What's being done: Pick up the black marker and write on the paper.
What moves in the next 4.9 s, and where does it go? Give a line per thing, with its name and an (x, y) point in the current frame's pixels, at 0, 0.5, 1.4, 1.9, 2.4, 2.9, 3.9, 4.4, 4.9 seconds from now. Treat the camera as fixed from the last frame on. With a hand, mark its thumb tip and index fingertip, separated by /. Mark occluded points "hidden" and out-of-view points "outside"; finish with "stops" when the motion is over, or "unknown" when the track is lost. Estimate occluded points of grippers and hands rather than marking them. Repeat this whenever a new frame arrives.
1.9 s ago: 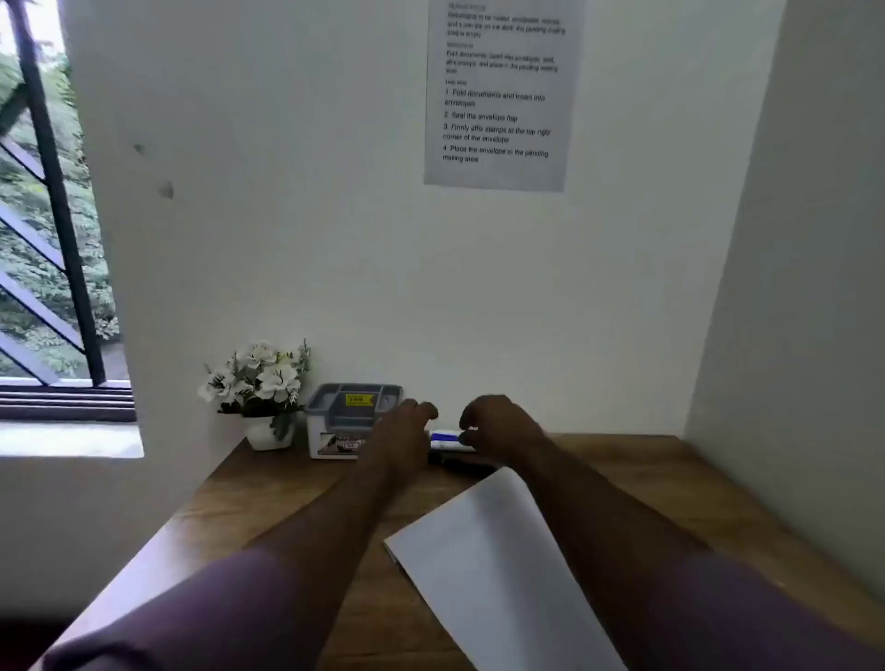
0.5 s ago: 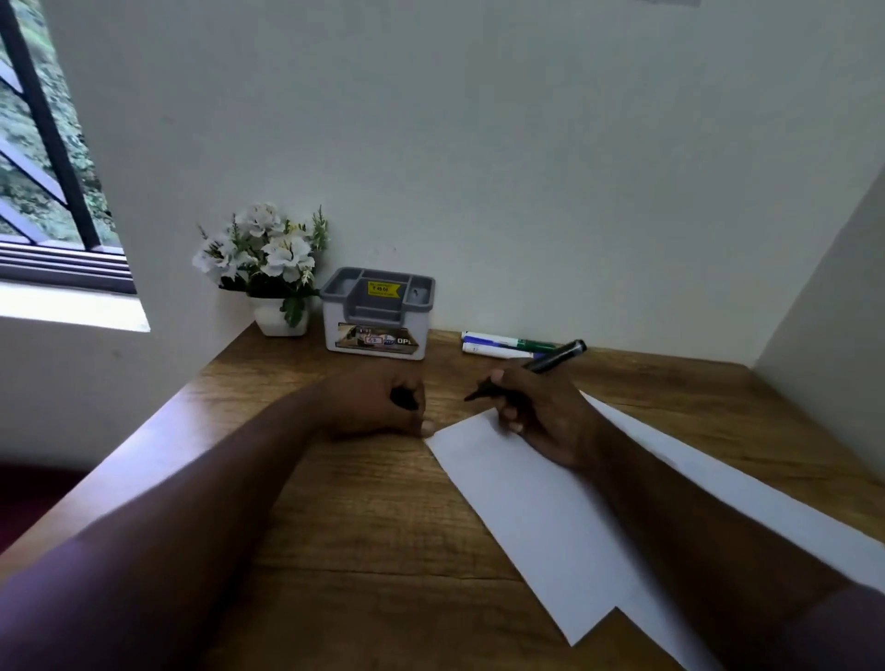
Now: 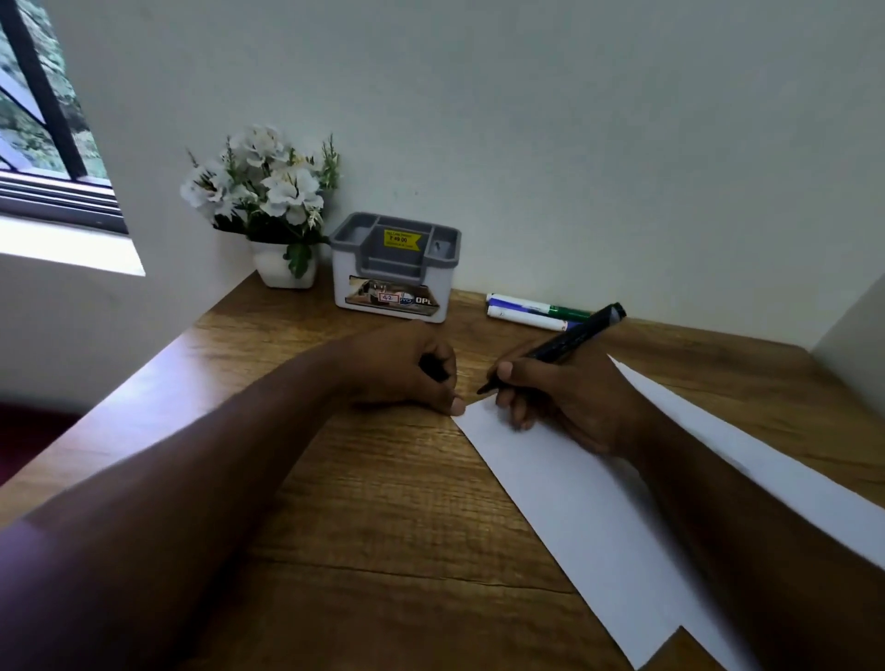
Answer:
black marker: (553, 349) (530, 366) (526, 368) (531, 367) (533, 359) (537, 361) (545, 352) (555, 353) (572, 344)
right hand: (491, 368)/(491, 379) (471, 388)/(470, 398) (469, 394)/(470, 403) (472, 392)/(471, 400) (475, 388)/(480, 397) (479, 385)/(481, 395) (494, 380)/(498, 396) (504, 373)/(501, 386) (510, 347)/(505, 360)

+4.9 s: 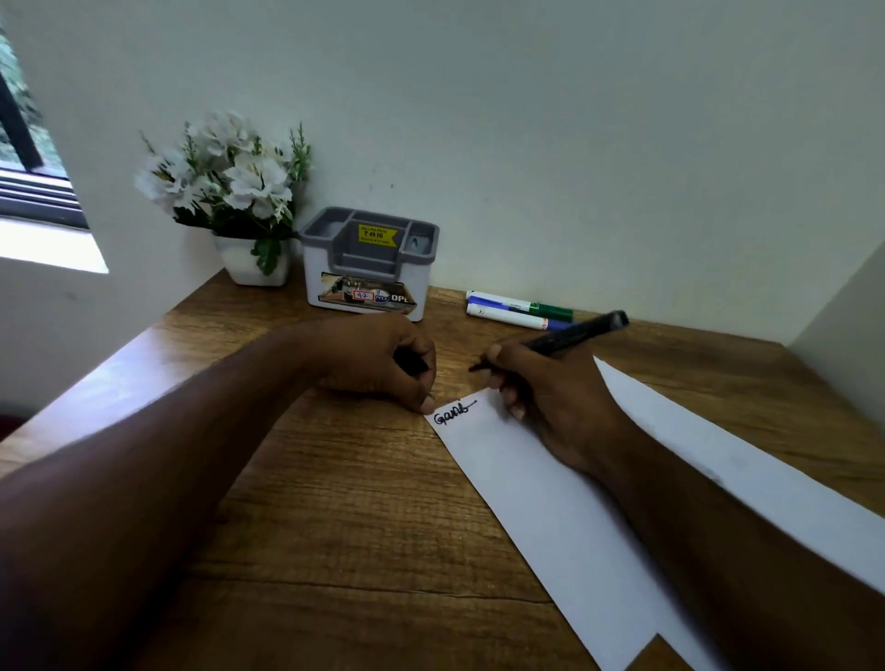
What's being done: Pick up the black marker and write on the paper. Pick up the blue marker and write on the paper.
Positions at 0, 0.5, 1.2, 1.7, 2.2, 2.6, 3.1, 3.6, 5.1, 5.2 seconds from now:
black marker: (552, 342) (552, 345) (537, 343) (424, 246) (418, 213) (410, 229) stops
blue marker with white barrel: (517, 318) (517, 318) (517, 318) (517, 318) (517, 318) (508, 314) (528, 280) (637, 298) (549, 344) (549, 344)
black marker cap: (411, 360) (448, 339) (448, 347) (391, 254) hidden hidden hidden hidden hidden hidden
thick blue marker cap: (559, 325) hidden hidden hidden hidden hidden (497, 327) (431, 317) (448, 360) (448, 360)
left hand: (433, 407)/(434, 394) (471, 347)/(489, 339) (473, 358)/(483, 340) (429, 258)/(419, 236) (419, 301)/(419, 280) (424, 317)/(427, 298) (481, 309)/(475, 280) (453, 315)/(450, 312) (485, 391)/(490, 383) (486, 388)/(490, 382)
right hand: (488, 346)/(483, 359) (506, 327)/(505, 329) (481, 323)/(488, 349) (440, 272)/(435, 255) (411, 242)/(410, 224) (529, 333)/(513, 310) (501, 282)/(519, 288) (619, 271)/(619, 289) (508, 364)/(512, 370) (507, 365)/(511, 371)

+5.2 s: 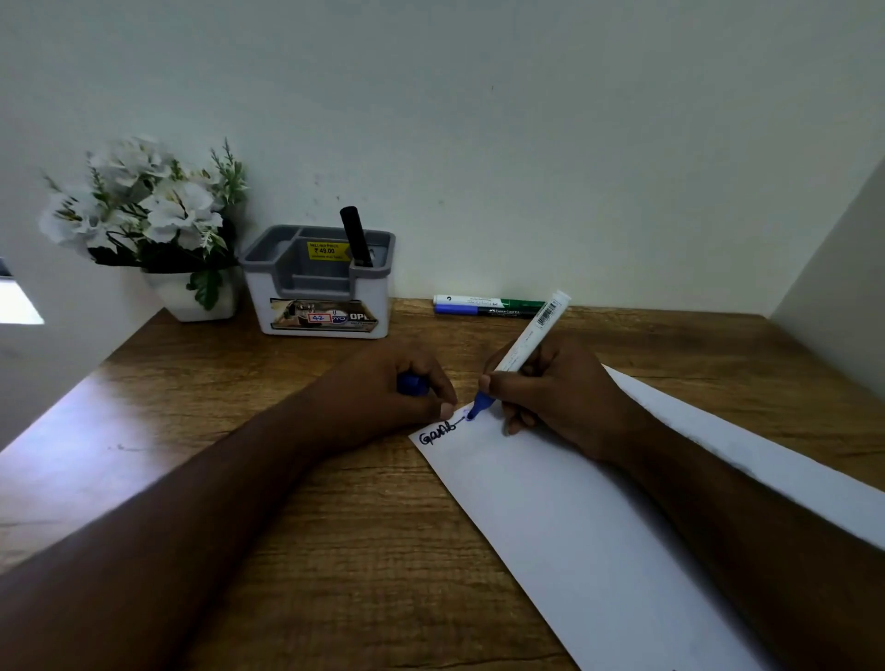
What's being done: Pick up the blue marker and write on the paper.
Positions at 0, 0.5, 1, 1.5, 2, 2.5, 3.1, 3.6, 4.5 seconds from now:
blue marker with white barrel: (520, 351) (526, 347) (533, 342) (543, 338) (532, 345) (548, 338) (547, 333) (522, 341) (452, 316)
thick blue marker cap: (412, 383) (412, 384) (413, 384) (412, 384) (412, 383) (413, 385) (411, 342) (434, 353) (369, 317)
left hand: (458, 407)/(462, 399) (457, 409)/(461, 403) (457, 408)/(466, 391) (457, 410)/(466, 394) (457, 411)/(462, 399) (455, 410)/(462, 398) (437, 339)/(457, 294) (453, 360)/(452, 347) (410, 317)/(404, 315)
right hand: (478, 378)/(483, 385) (483, 373)/(489, 376) (490, 372)/(497, 369) (501, 368)/(504, 366) (491, 375)/(493, 375) (505, 365)/(504, 362) (520, 323)/(504, 323) (501, 344)/(489, 341) (488, 331)/(514, 251)

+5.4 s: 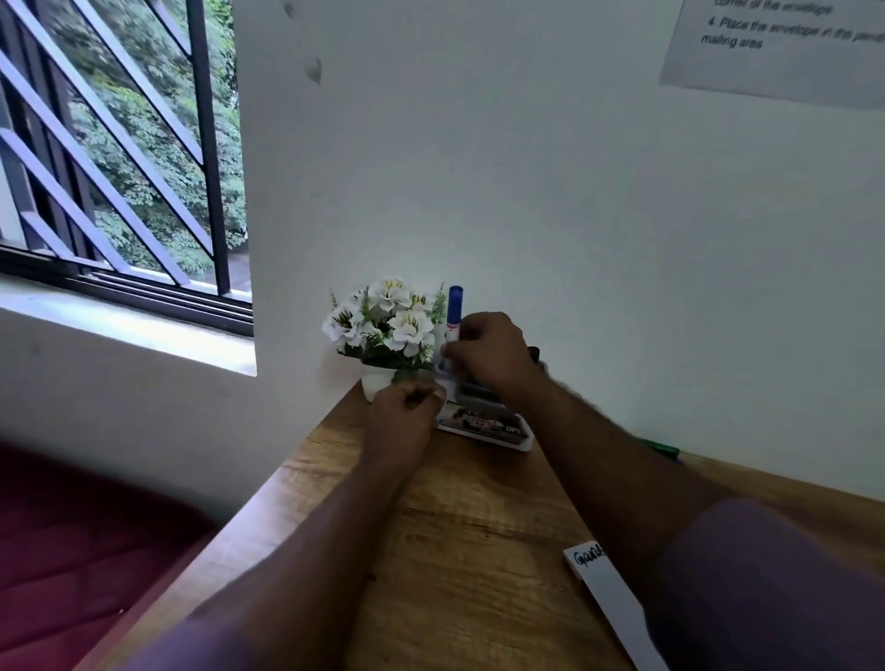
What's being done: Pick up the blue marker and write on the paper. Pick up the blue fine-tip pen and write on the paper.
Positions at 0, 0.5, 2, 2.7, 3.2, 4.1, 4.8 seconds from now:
blue marker with white barrel: (452, 329) (444, 367) stops
blue fine-tip pen with black barrel: (618, 443) (618, 443) (728, 505) (726, 495) (715, 502) (719, 497) (730, 495)
thick blue marker cap: (455, 304) (444, 353) stops
slim blue pen cap: (588, 436) (588, 436) (596, 484) (595, 564) stops
left hand: (438, 390)/(447, 387) (484, 403)/(489, 394) (614, 470)/(620, 484) (641, 538)/(629, 541) (635, 543)/(634, 545) (635, 544)/(638, 546) (639, 546)/(655, 552)
right hand: (447, 354)/(449, 349) (535, 370)/(537, 356) (716, 470)/(702, 465) (683, 502)/(682, 508) (677, 513)/(677, 520) (682, 512)/(686, 519) (692, 511)/(697, 519)

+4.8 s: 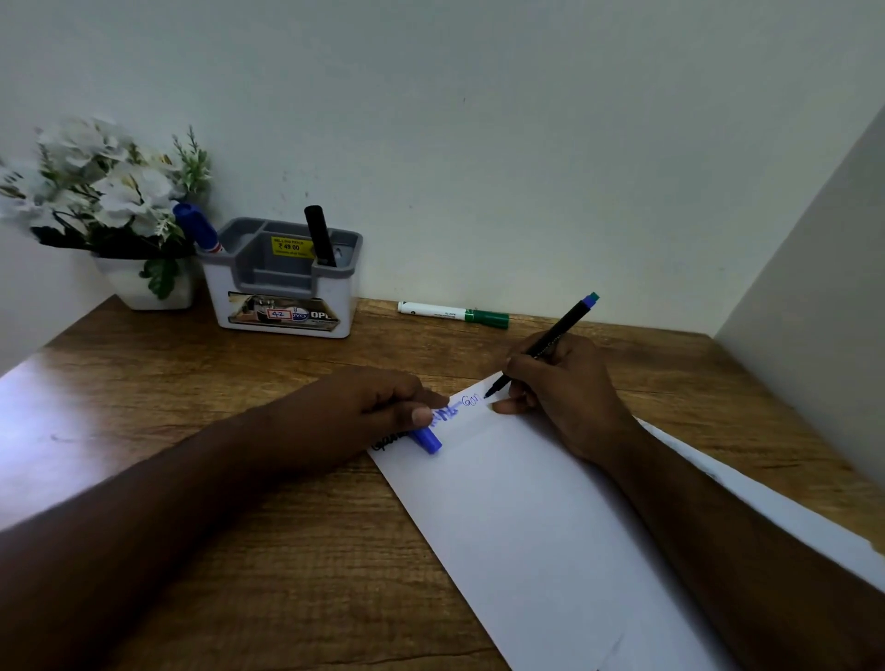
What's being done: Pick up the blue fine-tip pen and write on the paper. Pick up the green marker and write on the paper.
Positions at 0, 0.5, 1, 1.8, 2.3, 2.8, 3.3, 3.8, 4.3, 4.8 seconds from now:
blue fine-tip pen with black barrel: (542, 344) (531, 351) (539, 345) (525, 347) (527, 344) (471, 348) (296, 198) (262, 204) (283, 264) (283, 264)
green marker with white barrel: (454, 313) (454, 313) (454, 313) (454, 313) (454, 313) (454, 313) (454, 313) (454, 313) (454, 313) (428, 278)
slim blue pen cap: (426, 440) (425, 440) (425, 439) (410, 357) (414, 360) (402, 364) (246, 122) (231, 155) (261, 256) (261, 256)
green marker cap: (487, 318) (487, 318) (487, 318) (487, 318) (487, 318) (487, 318) (487, 318) (487, 318) (487, 318) (395, 321)
left hand: (438, 410)/(457, 412) (436, 411)/(454, 406) (433, 408)/(452, 397) (400, 339)/(410, 362) (403, 348)/(416, 365) (395, 344)/(408, 373) (263, 287)/(278, 290) (273, 297)/(282, 293) (284, 300)/(291, 293) (375, 316)/(374, 275)
right hand: (506, 366)/(506, 372) (495, 369)/(493, 377) (504, 360)/(501, 366) (481, 346)/(471, 337) (493, 346)/(471, 339) (412, 349)/(397, 351) (321, 197)/(241, 147) (281, 203)/(263, 196) (410, 247)/(397, 240) (383, 281)/(404, 274)

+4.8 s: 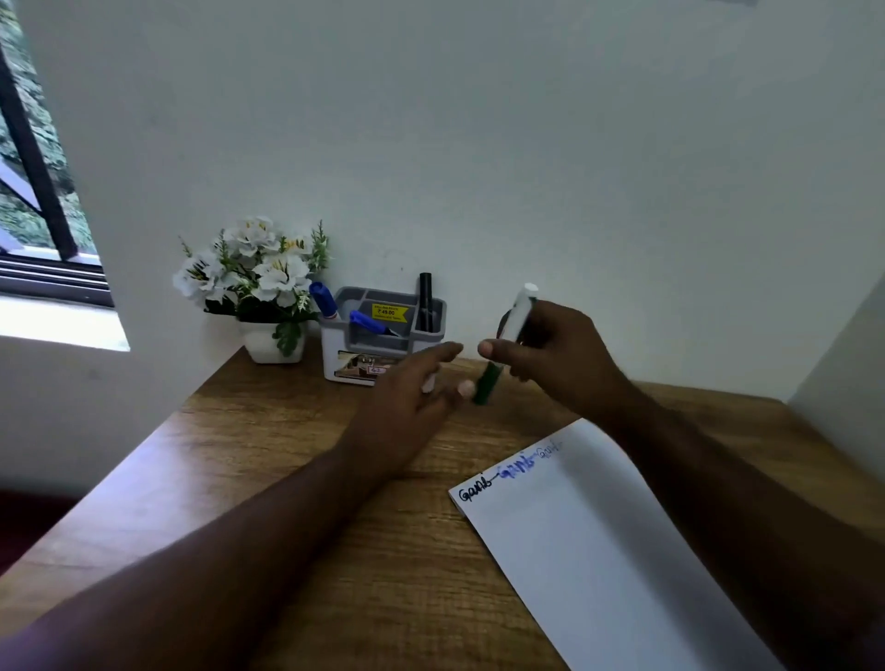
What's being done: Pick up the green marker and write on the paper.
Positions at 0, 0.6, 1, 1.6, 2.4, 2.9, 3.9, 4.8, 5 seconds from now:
green marker with white barrel: (506, 342) (641, 319) (618, 399) (615, 411) (621, 405) (624, 401) (636, 397) (591, 413) (573, 419)
green marker cap: (487, 383) (515, 427) (523, 476) (523, 473) (522, 473) (520, 474) (521, 473) (523, 444) (519, 447)
left hand: (472, 379)/(468, 342) (531, 432)/(531, 428) (540, 486)/(550, 442) (539, 484)/(546, 441) (541, 483)/(550, 442) (539, 484)/(548, 444) (538, 485)/(549, 443) (535, 458)/(531, 460) (532, 459)/(533, 462)
right hand: (478, 349)/(495, 342) (640, 313)/(636, 321) (590, 408)/(593, 406) (583, 416)/(586, 431) (589, 412)/(599, 430) (595, 411)/(599, 422) (608, 403)/(609, 416) (569, 418)/(572, 423) (550, 430)/(552, 430)

